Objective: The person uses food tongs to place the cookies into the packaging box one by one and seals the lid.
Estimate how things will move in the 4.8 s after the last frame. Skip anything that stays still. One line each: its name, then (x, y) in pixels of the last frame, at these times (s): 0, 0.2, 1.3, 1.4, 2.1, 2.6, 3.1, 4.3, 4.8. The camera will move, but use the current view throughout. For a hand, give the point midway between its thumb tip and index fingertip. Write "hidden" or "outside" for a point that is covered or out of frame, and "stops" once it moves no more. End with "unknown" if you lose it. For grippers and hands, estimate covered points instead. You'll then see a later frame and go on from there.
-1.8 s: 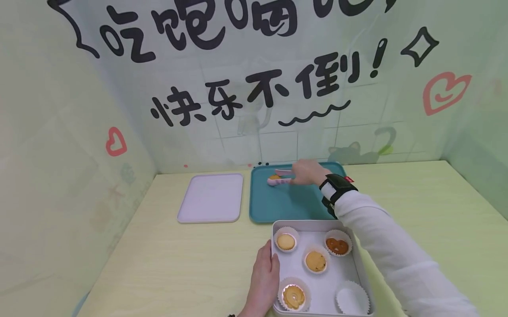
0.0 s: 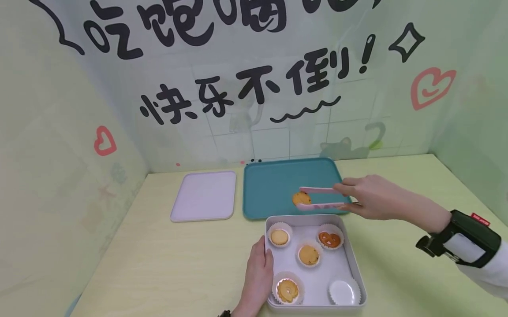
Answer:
pink-tipped food tongs: (332, 199) (348, 217) (366, 280) (366, 280) (366, 260) (372, 189) (379, 177) (368, 181) (368, 181)
round chocolate chip cookie: (302, 199) (313, 219) (345, 289) (344, 290) (339, 293) stops
right hand: (331, 201) (345, 218) (369, 275) (369, 277) (362, 257) (367, 195) (365, 170) (359, 177) (365, 178)

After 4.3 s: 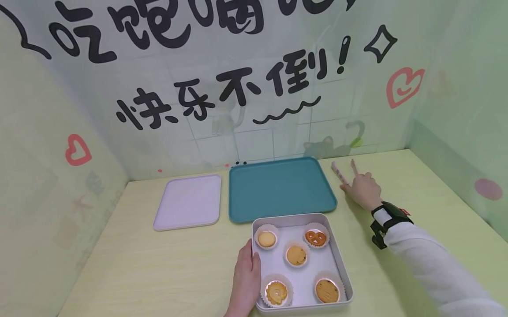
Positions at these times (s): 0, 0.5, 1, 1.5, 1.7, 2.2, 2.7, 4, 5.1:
pale lilac square box lid: (189, 203) (189, 203) (189, 203) (189, 203) (189, 203) (189, 203) (189, 201) (192, 200) (281, 194)
right hand: (342, 175) (347, 175) (326, 201) (320, 230) (322, 232) (321, 232) (321, 233) (319, 234) (310, 190)

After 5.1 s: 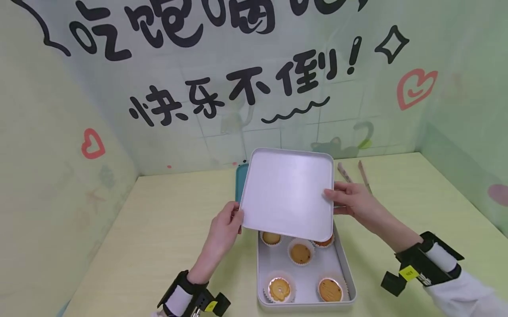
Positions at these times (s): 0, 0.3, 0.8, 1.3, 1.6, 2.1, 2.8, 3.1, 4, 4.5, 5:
pale lilac square box lid: (288, 193) (296, 181) (301, 215) (302, 221) (304, 236) (303, 251) (302, 253) stops
left hand: (240, 207) (246, 203) (248, 197) (252, 199) (258, 215) (256, 228) (256, 231) (257, 232) (259, 232) (261, 233) (261, 236)
right hand: (316, 190) (328, 183) (333, 204) (337, 198) (331, 215) (326, 230) (327, 230) (328, 232) (331, 224) (325, 217) (325, 220)

